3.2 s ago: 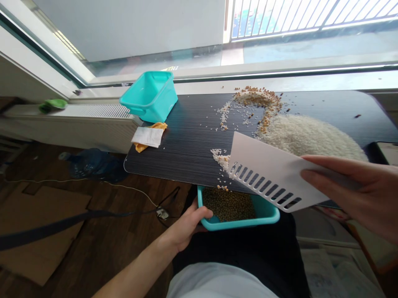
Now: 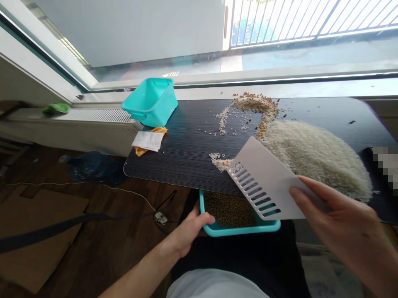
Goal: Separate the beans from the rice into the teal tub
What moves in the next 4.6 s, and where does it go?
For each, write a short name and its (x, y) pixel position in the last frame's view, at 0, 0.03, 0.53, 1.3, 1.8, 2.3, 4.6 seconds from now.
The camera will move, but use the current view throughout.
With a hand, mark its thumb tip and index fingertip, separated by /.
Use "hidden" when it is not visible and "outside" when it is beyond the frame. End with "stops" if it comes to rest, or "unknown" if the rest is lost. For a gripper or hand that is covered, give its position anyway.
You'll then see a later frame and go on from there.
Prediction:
white slotted plastic scraper: (266, 180) (270, 180) (275, 163) (270, 161) (270, 165) (265, 169) (260, 157)
right hand: (290, 187)/(287, 177) (296, 186)/(293, 176) (305, 166)/(295, 159) (295, 159)/(289, 157) (294, 167)/(288, 160) (290, 165)/(282, 161) (283, 155)/(279, 151)

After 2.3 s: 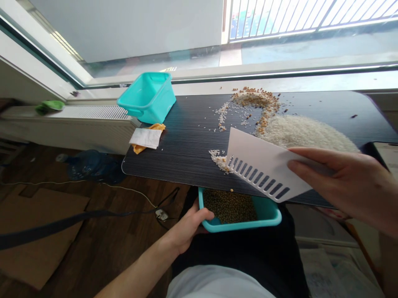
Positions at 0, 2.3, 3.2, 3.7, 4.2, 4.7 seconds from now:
teal tub with beans: (238, 209) (235, 208) (232, 206) (230, 205) stops
white slotted plastic scraper: (266, 166) (260, 154) (257, 161) (252, 159) (254, 166) (251, 164)
left hand: (212, 214)/(212, 207) (211, 211)/(212, 204) (207, 212)/(209, 203) (206, 211)/(206, 205) stops
right hand: (292, 161)/(283, 157) (285, 151)/(280, 147) (280, 159)/(272, 153) (273, 153)/(267, 149) (279, 163)/(270, 158) (271, 160)/(265, 155)

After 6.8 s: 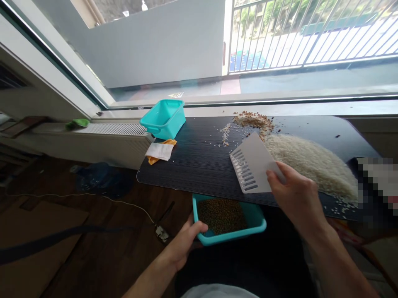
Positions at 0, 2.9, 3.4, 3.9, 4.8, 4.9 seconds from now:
teal tub with beans: (227, 219) hidden hidden (233, 229) (237, 226) (237, 227)
white slotted plastic scraper: (255, 164) (254, 130) (241, 137) (229, 151) (238, 164) (250, 162)
right hand: (269, 171)/(265, 164) (265, 133)/(264, 128) (255, 141)/(254, 136) (245, 160)/(243, 153) (271, 181)/(257, 174) (282, 179)/(268, 170)

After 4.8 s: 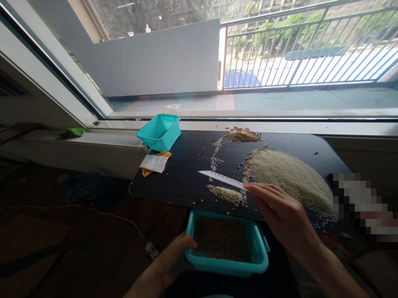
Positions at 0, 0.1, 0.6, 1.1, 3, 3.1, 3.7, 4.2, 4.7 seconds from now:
teal tub with beans: (226, 241) (226, 241) (237, 241) (239, 243) (227, 236) (227, 235) (224, 232) stops
white slotted plastic scraper: (225, 180) (236, 177) (257, 195) (279, 213) (251, 212) (240, 202) (247, 188) (243, 189) (239, 191)
left hand: (195, 243)/(202, 234) (195, 243)/(201, 234) (207, 239)/(210, 233) (208, 243)/(211, 236) (200, 240)/(205, 232) (200, 240)/(204, 230) (197, 240)/(200, 230) stops
right hand: (254, 196)/(242, 189) (263, 195)/(252, 186) unknown

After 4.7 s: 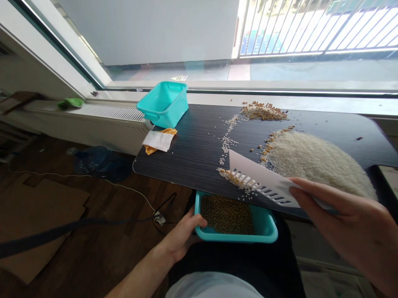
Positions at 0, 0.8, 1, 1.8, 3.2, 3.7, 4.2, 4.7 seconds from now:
white slotted plastic scraper: (262, 179) (261, 181) (261, 181) (262, 184) (250, 191) (229, 190) (275, 178) (257, 169)
right hand: (296, 191)/(283, 182) (293, 192)/(281, 183) (294, 194)/(281, 185) (293, 194)/(282, 187) (286, 200)/(272, 194) (258, 199)/(245, 193) (307, 189)/(298, 179) (283, 174)/(275, 167)

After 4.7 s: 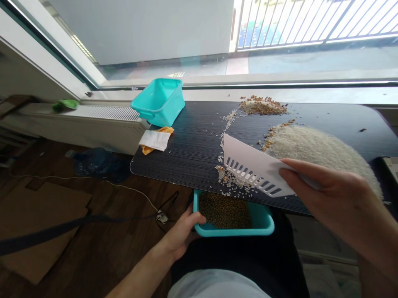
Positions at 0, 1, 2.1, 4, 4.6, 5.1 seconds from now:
teal tub with beans: (232, 214) (228, 212) (225, 210) (254, 225) stops
white slotted plastic scraper: (256, 166) (252, 182) (235, 179) (303, 186) (298, 184) (291, 184)
left hand: (205, 219)/(207, 206) (203, 216)/(204, 209) (200, 217)/(201, 208) (222, 227)/(224, 213) (225, 228)/(225, 213) (226, 227)/(227, 214)
right hand: (283, 171)/(274, 163) (285, 186)/(275, 180) (259, 178)/(249, 174) (350, 205)/(340, 187) (346, 193)/(326, 182) (336, 193)/(318, 184)

